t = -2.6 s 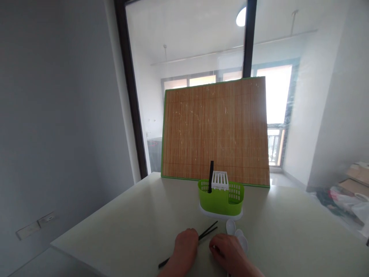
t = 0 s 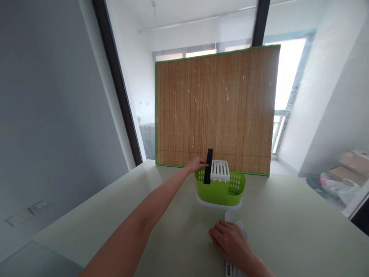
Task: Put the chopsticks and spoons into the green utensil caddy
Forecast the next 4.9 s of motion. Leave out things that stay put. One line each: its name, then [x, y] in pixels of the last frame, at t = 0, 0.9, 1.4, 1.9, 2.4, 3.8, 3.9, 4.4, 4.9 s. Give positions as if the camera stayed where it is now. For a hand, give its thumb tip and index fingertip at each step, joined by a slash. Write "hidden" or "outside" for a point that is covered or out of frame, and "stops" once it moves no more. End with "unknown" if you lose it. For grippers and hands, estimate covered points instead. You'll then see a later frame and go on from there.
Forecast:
white plastic spoon: [229, 220] [229, 220] [229, 220] [230, 237] [218, 231] [203, 174] stops
left hand: [210, 166]/[204, 169] [210, 166]/[206, 168] [197, 175]/[198, 172] [230, 218]/[226, 215] [219, 208]/[218, 210] [199, 167]/[198, 168] [199, 167]/[198, 168] [196, 170]/[195, 167] [231, 217]/[227, 214]
right hand: [213, 235]/[215, 240] [214, 235]/[214, 239] [230, 213]/[227, 211] [235, 210]/[232, 207] [232, 210]/[229, 210] [223, 222]/[219, 221] [223, 222]/[218, 221] [227, 217]/[224, 215] [236, 210]/[234, 207]

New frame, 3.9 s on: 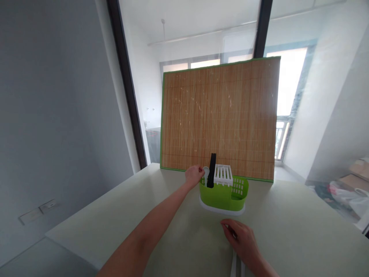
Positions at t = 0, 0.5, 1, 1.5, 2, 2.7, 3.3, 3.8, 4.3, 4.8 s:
white plastic spoon: [234, 262] [234, 262] [234, 262] [230, 245] [210, 225] [197, 167] [205, 177] stops
left hand: [202, 171]/[202, 172] [200, 174]/[199, 171] [234, 222]/[231, 219] [234, 222]/[233, 223] [217, 210]/[219, 207] [193, 157]/[192, 155] [203, 168]/[202, 170] [203, 169]/[201, 168] [229, 220]/[228, 213] [242, 235]/[240, 234]
right hand: [226, 227]/[221, 225] [230, 221]/[227, 220] [239, 215]/[237, 212] [236, 216]/[234, 214] [220, 231]/[220, 233] [224, 227]/[221, 228] [224, 228]/[221, 230] [224, 228]/[221, 229] [246, 209]/[243, 208] [249, 207]/[245, 206]

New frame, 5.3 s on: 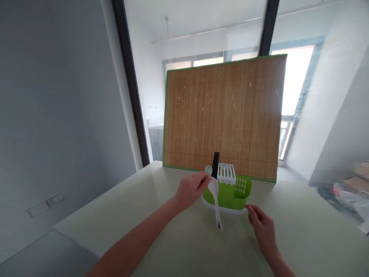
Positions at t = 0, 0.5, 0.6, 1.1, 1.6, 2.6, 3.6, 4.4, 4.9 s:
green utensil caddy: [226, 192] [226, 192] [226, 192] [226, 192] [226, 192] [228, 188] [294, 191] stops
white plastic spoon: [216, 201] [209, 175] [209, 176] [209, 177] [274, 174] stops
left hand: [210, 181]/[210, 181] [206, 163]/[203, 164] [207, 166]/[204, 167] [208, 170]/[205, 168] [220, 225]/[215, 231] [223, 241]/[219, 245] unknown
right hand: [249, 208]/[246, 208] [247, 209]/[245, 209] [247, 209]/[244, 210] [243, 211]/[241, 213] [240, 214]/[238, 208] [241, 200]/[242, 198] [313, 204]/[312, 202] unknown

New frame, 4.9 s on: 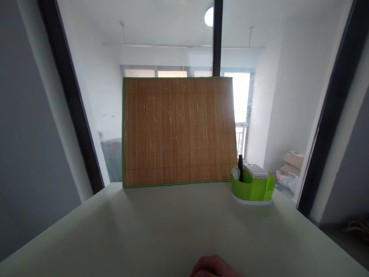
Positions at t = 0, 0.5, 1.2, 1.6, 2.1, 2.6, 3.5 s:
green utensil caddy: [253, 186] [253, 186] [253, 188] [243, 194] [203, 210] [198, 211] [199, 211]
white plastic spoon: [236, 175] [236, 175] [236, 175] [236, 175] [236, 175] [236, 175] [178, 194]

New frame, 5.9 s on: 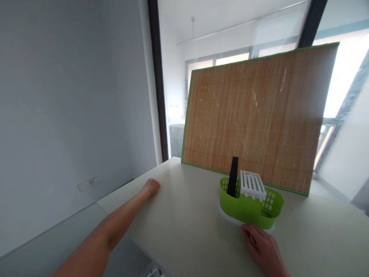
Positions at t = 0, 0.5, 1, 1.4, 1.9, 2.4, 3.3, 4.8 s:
bunch of black chopsticks: [232, 182] [232, 182] [232, 182] [237, 182] [238, 182] [237, 182] [205, 141] [125, 196]
left hand: [166, 187]/[160, 189] [160, 186]/[156, 186] [200, 165]/[200, 169] [239, 165]/[239, 169] [238, 171]/[237, 171] [237, 179]/[238, 176] [208, 132]/[208, 139] [144, 185]/[141, 185]

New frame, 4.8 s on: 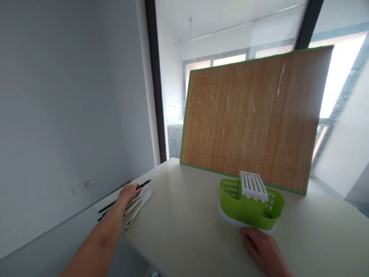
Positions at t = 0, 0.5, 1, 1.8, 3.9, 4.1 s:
green utensil caddy: [251, 205] [251, 205] [247, 200] [178, 166] [171, 165] [171, 165]
left hand: [142, 187]/[139, 187] [212, 190]/[213, 182] [276, 224]/[275, 216] [190, 175]/[188, 172] [276, 264]/[274, 252] [249, 242]/[249, 226]
right hand: [247, 237]/[241, 234] [242, 241]/[235, 237] [244, 244]/[239, 232] [239, 242]/[235, 243] unknown

